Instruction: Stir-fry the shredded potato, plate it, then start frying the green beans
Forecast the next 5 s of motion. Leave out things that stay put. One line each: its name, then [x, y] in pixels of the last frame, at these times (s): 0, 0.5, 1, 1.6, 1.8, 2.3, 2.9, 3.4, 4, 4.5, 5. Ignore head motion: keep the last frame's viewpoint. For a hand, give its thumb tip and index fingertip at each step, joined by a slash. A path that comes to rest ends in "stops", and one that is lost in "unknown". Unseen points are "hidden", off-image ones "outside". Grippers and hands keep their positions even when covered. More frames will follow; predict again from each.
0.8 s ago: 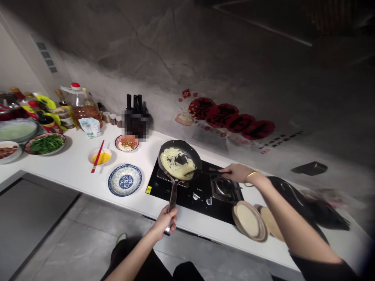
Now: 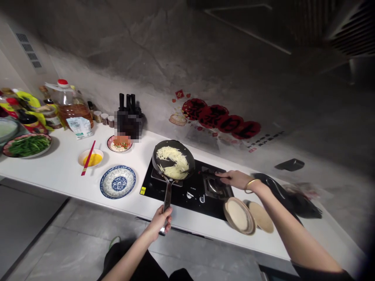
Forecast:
black spatula: [203, 173] [183, 156] [194, 165] [197, 176] [180, 165] [203, 170] [192, 164] [185, 160] [191, 155] [189, 166] [191, 165]
right hand: [219, 179]/[212, 175] [193, 167]/[191, 164] [209, 171]/[205, 168] [212, 176]/[204, 174] [195, 172]/[189, 167] [216, 173]/[211, 173] [202, 169]/[198, 168] [195, 168]/[192, 165] [200, 166]/[198, 162] [203, 172]/[197, 168] [203, 168]/[198, 166]

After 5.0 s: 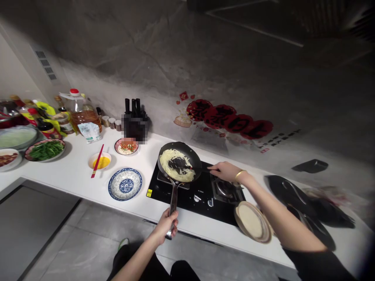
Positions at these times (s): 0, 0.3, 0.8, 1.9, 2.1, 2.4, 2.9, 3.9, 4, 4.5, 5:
black spatula: [197, 168] [187, 161] [189, 162] [209, 173] [198, 168] [190, 163] [186, 159] [193, 175] [184, 170] [206, 173] [197, 164]
right hand: [210, 170]/[204, 169] [199, 167]/[195, 165] [200, 171]/[197, 168] [224, 175]/[218, 175] [211, 171]/[207, 168] [199, 172]/[198, 170] [193, 167]/[191, 166] [205, 179]/[200, 176] [197, 175]/[192, 171] [222, 177]/[216, 178] [208, 173]/[206, 171]

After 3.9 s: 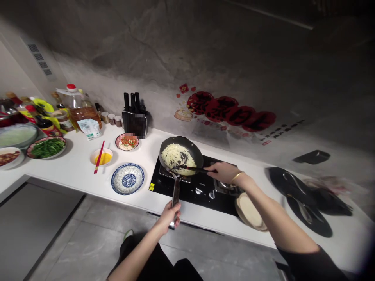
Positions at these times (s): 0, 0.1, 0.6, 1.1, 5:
black spatula: [195, 169] [186, 164] [208, 166] [198, 157] [187, 162]
left hand: [182, 202]/[177, 205] [182, 202]/[177, 205] [182, 202]/[178, 205] [182, 202]/[177, 205] [126, 209]/[126, 205]
right hand: [207, 171]/[202, 169] [198, 168]/[194, 165] [224, 169]/[218, 170] [210, 166]/[207, 164] [202, 168]/[198, 166]

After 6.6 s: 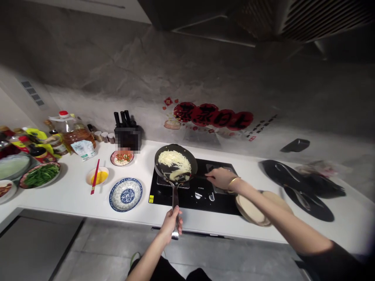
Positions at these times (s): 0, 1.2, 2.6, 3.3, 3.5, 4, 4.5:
black spatula: [196, 177] [186, 164] hidden hidden hidden hidden hidden
left hand: [178, 204]/[180, 213] [179, 204]/[180, 213] outside unknown
right hand: [209, 177]/[205, 177] [198, 168]/[195, 168] outside unknown

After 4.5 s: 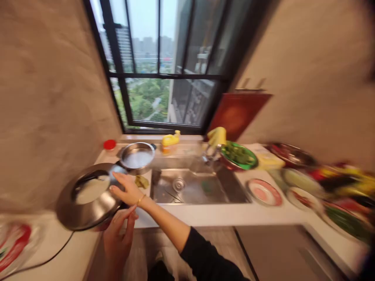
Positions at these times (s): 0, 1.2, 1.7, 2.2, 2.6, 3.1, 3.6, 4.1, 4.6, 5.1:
left hand: [134, 216]/[137, 207] outside outside outside outside unknown
right hand: [112, 188]/[111, 172] outside unknown

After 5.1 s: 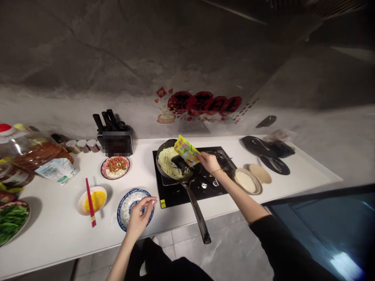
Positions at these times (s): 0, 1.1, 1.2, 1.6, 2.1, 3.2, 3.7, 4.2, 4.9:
yellow chicken seasoning packet: [187, 151] [198, 165] [198, 166] [196, 152] [194, 145] [20, 182] [10, 182] stops
clear bottle with pale yellow cap: [27, 138] [27, 138] [27, 138] [27, 138] [27, 138] [27, 138] [26, 138] [25, 138] [35, 153]
left hand: [154, 202]/[156, 200] [161, 202]/[163, 200] [162, 202]/[164, 201] [163, 203]/[165, 200] [159, 204]/[161, 202] outside outside/[6, 198] outside outside
right hand: [196, 155]/[198, 162] [208, 171]/[210, 179] [208, 171]/[210, 179] [206, 161]/[206, 168] [205, 153]/[203, 159] [7, 197]/[20, 199] unknown

